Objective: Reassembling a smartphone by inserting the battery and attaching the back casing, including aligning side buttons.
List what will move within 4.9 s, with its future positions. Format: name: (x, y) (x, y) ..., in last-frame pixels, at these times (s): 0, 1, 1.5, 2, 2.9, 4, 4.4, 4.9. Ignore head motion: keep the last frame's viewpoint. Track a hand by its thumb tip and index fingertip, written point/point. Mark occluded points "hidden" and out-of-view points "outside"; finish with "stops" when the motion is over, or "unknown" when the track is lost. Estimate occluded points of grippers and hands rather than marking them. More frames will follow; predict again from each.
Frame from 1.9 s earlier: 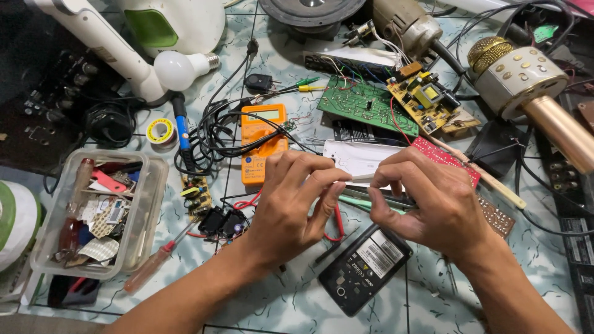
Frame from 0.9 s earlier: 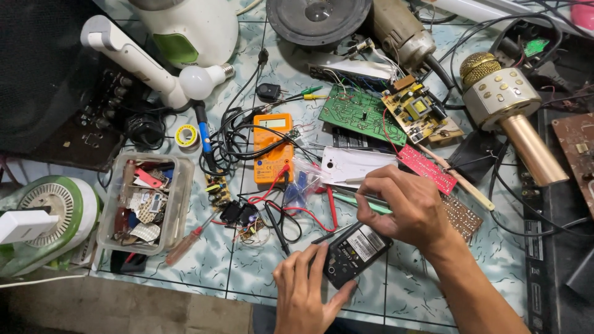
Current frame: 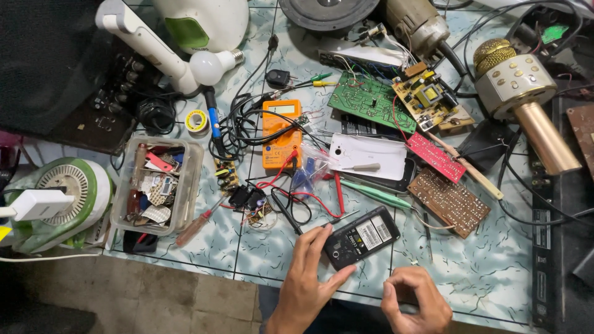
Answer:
left hand: (355, 267)/(330, 228) (351, 279)/(325, 234) (340, 270)/(327, 263) (340, 270)/(334, 257) (341, 272)/(338, 260) (344, 271)/(326, 247) (346, 269)/(321, 235) (346, 270)/(323, 241)
right hand: (387, 279)/(388, 284) (376, 270)/(377, 272) stops

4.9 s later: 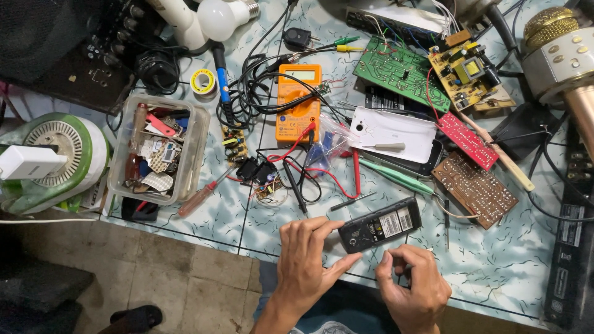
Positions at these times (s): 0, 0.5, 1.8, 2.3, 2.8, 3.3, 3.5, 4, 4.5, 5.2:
left hand: (361, 254)/(339, 222) (361, 252)/(337, 220) (369, 267)/(333, 228) (369, 269)/(335, 228) (371, 262)/(337, 221) (369, 254)/(337, 217) (369, 252)/(337, 215) (368, 251)/(338, 215) (369, 250)/(338, 214) (365, 247)/(339, 214)

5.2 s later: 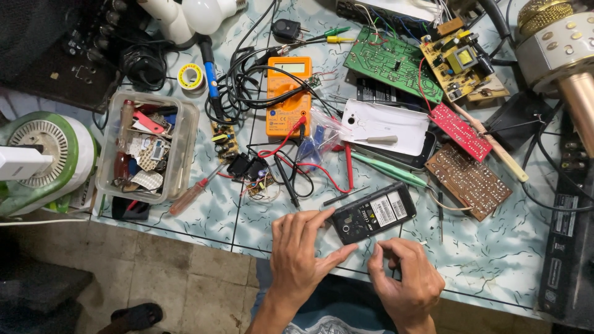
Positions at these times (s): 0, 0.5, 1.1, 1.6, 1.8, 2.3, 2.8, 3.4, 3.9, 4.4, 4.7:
left hand: (358, 242)/(331, 210) (357, 242)/(331, 210) (358, 242)/(331, 208) (357, 241)/(330, 209) (357, 240)/(330, 208) (357, 240)/(331, 207) (356, 241)/(331, 207) (354, 243)/(329, 208) (348, 255)/(327, 222) (274, 328)/(318, 303) (328, 260)/(338, 241)
right hand: (380, 243)/(385, 246) (380, 243)/(384, 245) (380, 243)/(385, 245) (380, 243)/(385, 246) (381, 243)/(385, 246) (386, 243)/(386, 241) (388, 239)/(389, 233) (388, 241)/(389, 235) (382, 285)/(384, 278) (409, 257)/(413, 246) (410, 250)/(417, 242)

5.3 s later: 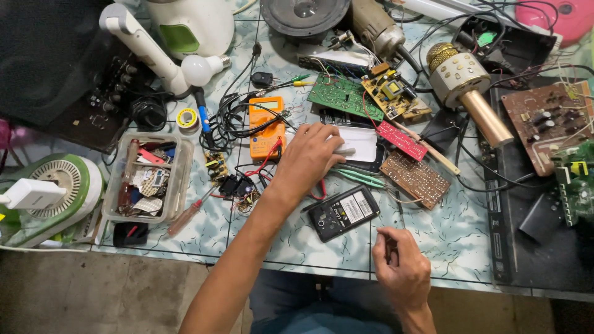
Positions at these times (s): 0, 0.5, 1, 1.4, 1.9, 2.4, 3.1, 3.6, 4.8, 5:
white phone back cover: (351, 144) (342, 143) (324, 125) (345, 147) (338, 145) (342, 151) stops
small brown circuit board: (414, 180) (414, 180) (414, 180) (414, 180) (414, 179) (426, 173) (416, 181) stops
left hand: (344, 161)/(339, 145) (334, 161)/(333, 154) (319, 144)/(318, 135) (336, 161)/(333, 156) (331, 172)/(333, 151) (289, 229)/(291, 218) (283, 213)/(276, 203) (276, 212)/(274, 201) (342, 122)/(319, 115) (347, 121)/(318, 113)
right hand: (380, 240)/(382, 232) (378, 241)/(380, 233) (378, 240)/(379, 233) (379, 240)/(379, 233) (424, 217)/(432, 181) (454, 188)/(454, 173) (425, 215)/(429, 196) (376, 247)/(377, 243) (395, 237)/(396, 231) (396, 237)/(397, 231)

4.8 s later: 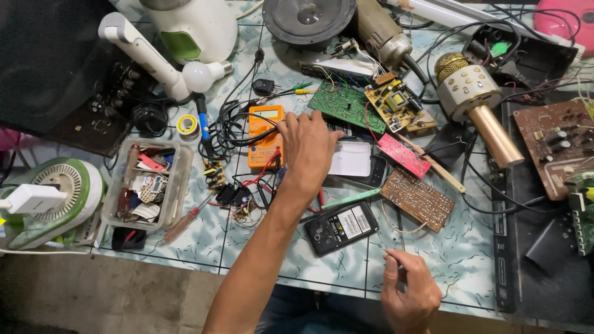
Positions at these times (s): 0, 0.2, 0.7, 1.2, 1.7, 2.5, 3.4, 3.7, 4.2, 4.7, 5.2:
black phone battery: (348, 132) (348, 132) (349, 130) (343, 133) (362, 198) (350, 238) (360, 246) (395, 235) (401, 233) stops
left hand: (343, 134)/(319, 126) (348, 133)/(318, 124) (348, 126)/(329, 135) (350, 134)/(340, 129) (366, 209)/(357, 198) (317, 216)/(317, 209) (334, 258)/(321, 238) (331, 259)/(307, 223) (330, 252)/(310, 226) (303, 236)/(305, 219) (303, 239)/(308, 221)
right hand: (390, 259)/(391, 253) (391, 260)/(392, 253) (395, 261)/(395, 254) (397, 260)/(397, 255) (389, 262)/(388, 253) (367, 262)/(363, 237) (375, 247)/(381, 237) (406, 235)/(415, 231) (414, 237)/(421, 232) (417, 239)/(426, 234) (417, 239)/(427, 235)

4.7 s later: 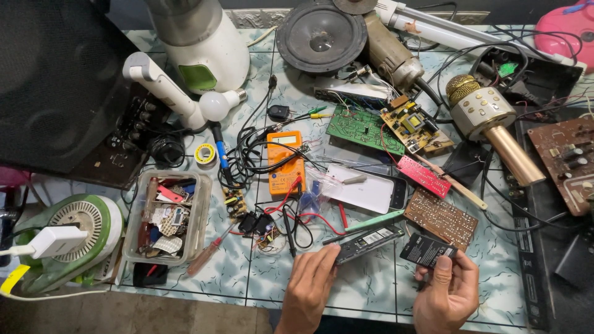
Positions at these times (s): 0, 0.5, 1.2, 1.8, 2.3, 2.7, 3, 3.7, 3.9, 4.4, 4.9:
black smartphone with open back: (368, 243) (369, 245) (370, 256) stops
black phone battery: (427, 251) (429, 250) (423, 256) (419, 252) (414, 250) (410, 248) (408, 249) (405, 249) (421, 251) (413, 251) (396, 249)
left hand: (334, 264)/(336, 247) (335, 267)/(340, 250) (335, 274)/(349, 265) (339, 274)/(351, 267) (332, 273)/(352, 263) (351, 273)/(354, 261) (346, 266)/(350, 258) (364, 280)/(343, 246) stops
right hand: (446, 259)/(452, 253) (446, 260)/(453, 254) (439, 253)/(441, 237) (439, 249)/(440, 234) (434, 248)/(435, 232) (430, 246)/(430, 229) (426, 244)/(425, 229) (428, 248)/(430, 233) (442, 252)/(445, 236) (435, 251)/(438, 235) (413, 251)/(418, 233)

